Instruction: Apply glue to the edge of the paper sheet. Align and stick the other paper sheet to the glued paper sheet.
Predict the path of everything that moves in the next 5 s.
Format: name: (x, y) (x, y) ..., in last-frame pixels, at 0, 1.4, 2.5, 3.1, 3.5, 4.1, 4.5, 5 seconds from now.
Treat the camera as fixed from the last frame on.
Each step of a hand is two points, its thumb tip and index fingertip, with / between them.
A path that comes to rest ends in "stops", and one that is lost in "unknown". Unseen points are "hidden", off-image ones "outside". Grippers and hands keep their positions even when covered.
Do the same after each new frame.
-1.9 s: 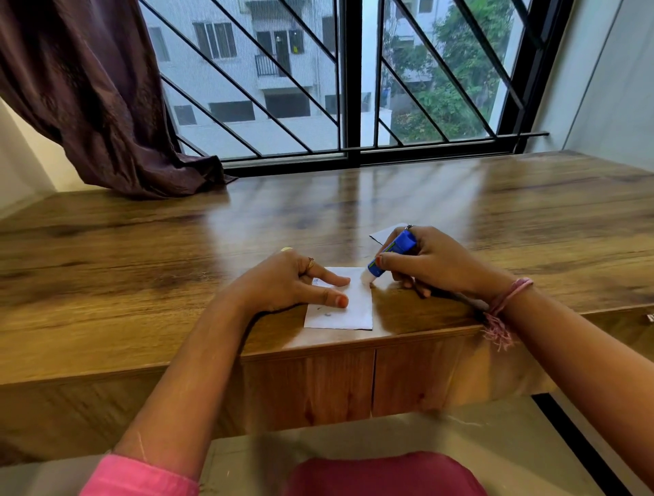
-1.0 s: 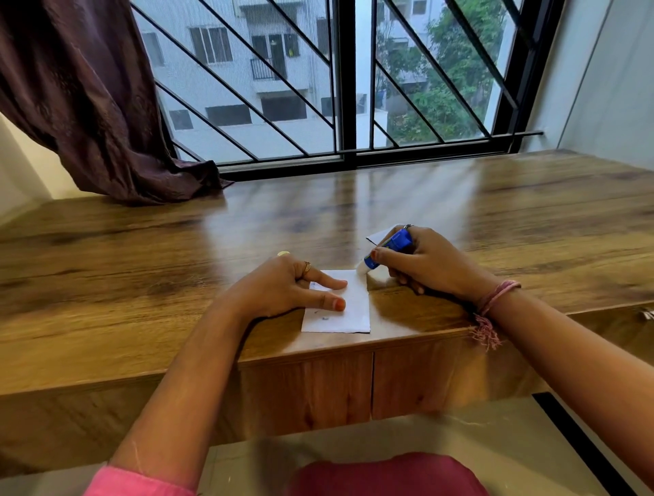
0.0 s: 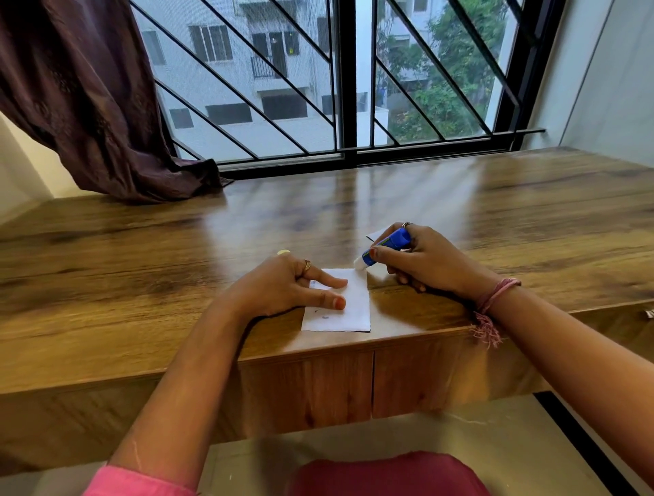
blue glue stick: (383, 248) (392, 240) (387, 233) (352, 217) (307, 205) (296, 234) stops
left hand: (347, 303)/(348, 287) (345, 301)/(348, 283) (323, 251)/(327, 254) (260, 235)/(264, 249) (259, 238)/(263, 253) (266, 239)/(268, 253) stops
right hand: (372, 247)/(376, 251) (380, 241)/(380, 243) (383, 235)/(386, 224) (351, 231)/(352, 210) (308, 218)/(305, 205) (305, 247)/(295, 233) (305, 245)/(293, 230) (373, 217)/(368, 201)

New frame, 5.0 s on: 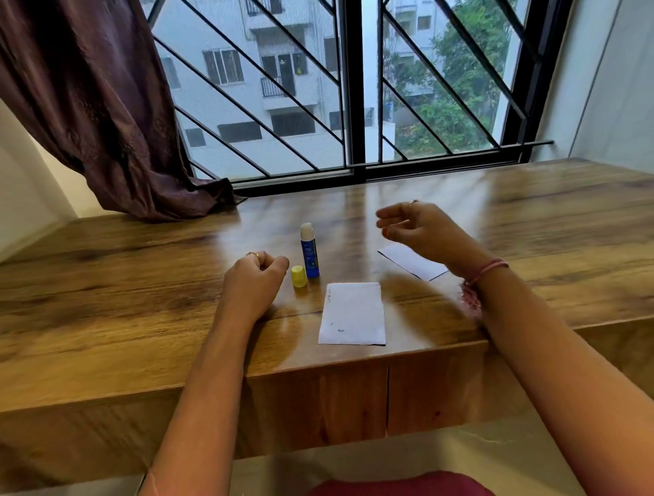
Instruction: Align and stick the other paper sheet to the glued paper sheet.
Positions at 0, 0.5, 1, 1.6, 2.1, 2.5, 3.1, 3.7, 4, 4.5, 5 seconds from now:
white paper sheet with small marks: (353, 313) (353, 313) (353, 313) (373, 306) (392, 302) (379, 310) stops
plain white paper sheet: (415, 260) (415, 260) (431, 262) (455, 263) (456, 261) (463, 259) (439, 262) (332, 267) (323, 270) (320, 272) (318, 271)
left hand: (283, 256)/(284, 269) (318, 268)/(333, 262) (328, 302)/(352, 311) (360, 298)/(378, 300) (393, 294)/(392, 301) (335, 252)/(349, 248) (325, 304)/(340, 291) stops
right hand: (384, 233)/(378, 216) (412, 249)/(435, 235) (414, 268)/(431, 237) (437, 267)/(457, 247) (439, 261)/(447, 247) (444, 268)/(458, 234) (463, 253)/(452, 245) (397, 267)/(383, 261) (394, 271)/(381, 265) stops

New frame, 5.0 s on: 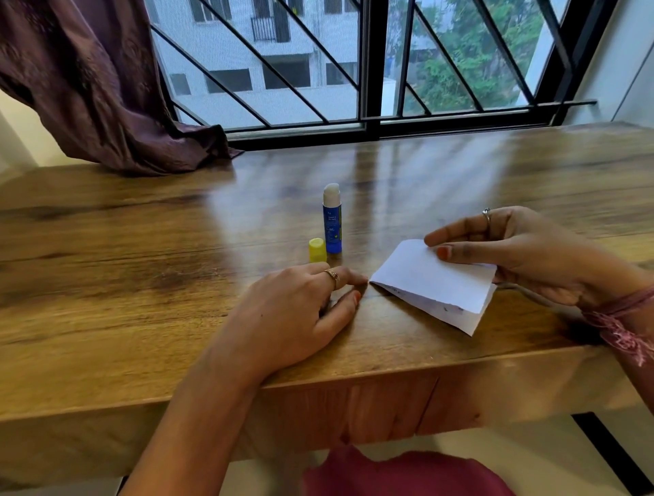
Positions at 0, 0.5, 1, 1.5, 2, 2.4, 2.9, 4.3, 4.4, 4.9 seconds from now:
right hand: (448, 255)/(425, 245) (446, 258)/(423, 247) (449, 262)/(426, 249) (447, 264)/(425, 252) (446, 264)/(425, 251) (449, 268)/(426, 253) (449, 270)/(425, 251) (454, 288)/(431, 253) (454, 291)/(431, 255) (456, 300)/(430, 261)

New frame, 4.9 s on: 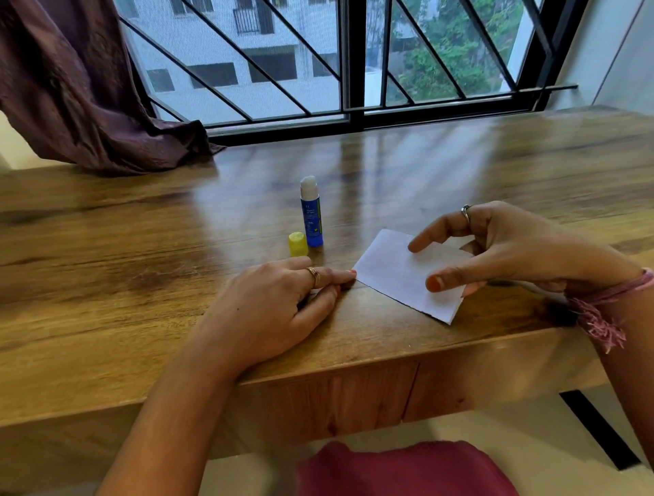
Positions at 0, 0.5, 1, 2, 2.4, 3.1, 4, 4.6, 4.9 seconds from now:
plain white paper sheet: (415, 273) (414, 273) (414, 272) (418, 271) (417, 272) (420, 275) (424, 278) stops
left hand: (339, 287)/(364, 267) (339, 285)/(364, 267) (339, 286)/(364, 267) (361, 294)/(369, 262) (455, 363)/(419, 287) (458, 388)/(434, 288) (455, 396)/(453, 299) (455, 399)/(454, 299) (458, 405)/(462, 300)
right hand: (432, 288)/(408, 251) (438, 290)/(411, 253) (435, 292)/(409, 255) (433, 298)/(410, 254) (433, 298)/(410, 254) (444, 259)/(429, 241) (450, 272)/(444, 257) (480, 258)/(458, 246) (498, 317)/(442, 300)

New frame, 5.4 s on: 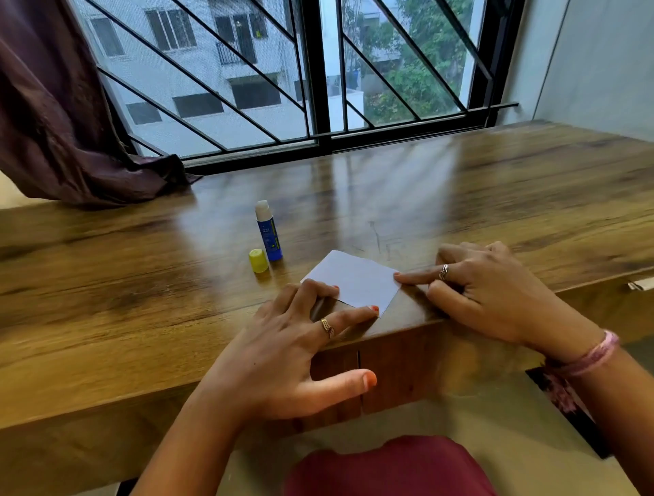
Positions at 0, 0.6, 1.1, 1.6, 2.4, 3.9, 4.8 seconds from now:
left hand: (373, 381)/(381, 300) (357, 331)/(357, 304) (350, 312)/(355, 282) (344, 295)/(354, 284) (370, 351)/(371, 321) (335, 296)/(333, 288) (356, 314)/(368, 290)
right hand: (428, 279)/(387, 271) (435, 283)/(390, 292) (418, 292)/(380, 287) (404, 316)/(361, 312) (406, 308)/(359, 304) (429, 287)/(386, 297) (412, 303)/(369, 293)

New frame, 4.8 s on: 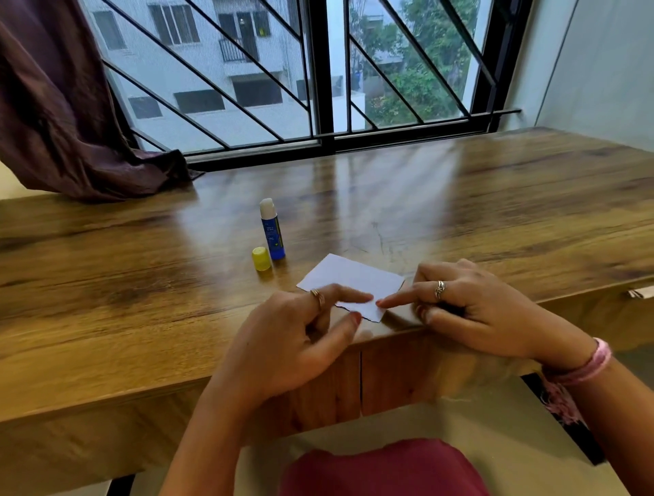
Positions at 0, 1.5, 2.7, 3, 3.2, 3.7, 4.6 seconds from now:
plain white paper sheet: (352, 285) (350, 285) (373, 284) stops
left hand: (360, 314)/(372, 291) (376, 332)/(374, 312) (351, 289)/(351, 282) (347, 285)/(351, 266) (345, 286)/(351, 269) (367, 326)/(377, 315) (363, 327)/(378, 317)
right hand: (416, 305)/(373, 294) (436, 274)/(411, 264) (418, 299)/(373, 291) (417, 302)/(381, 296) (419, 308)/(377, 305) (420, 310)/(376, 302) (448, 271)/(402, 264)

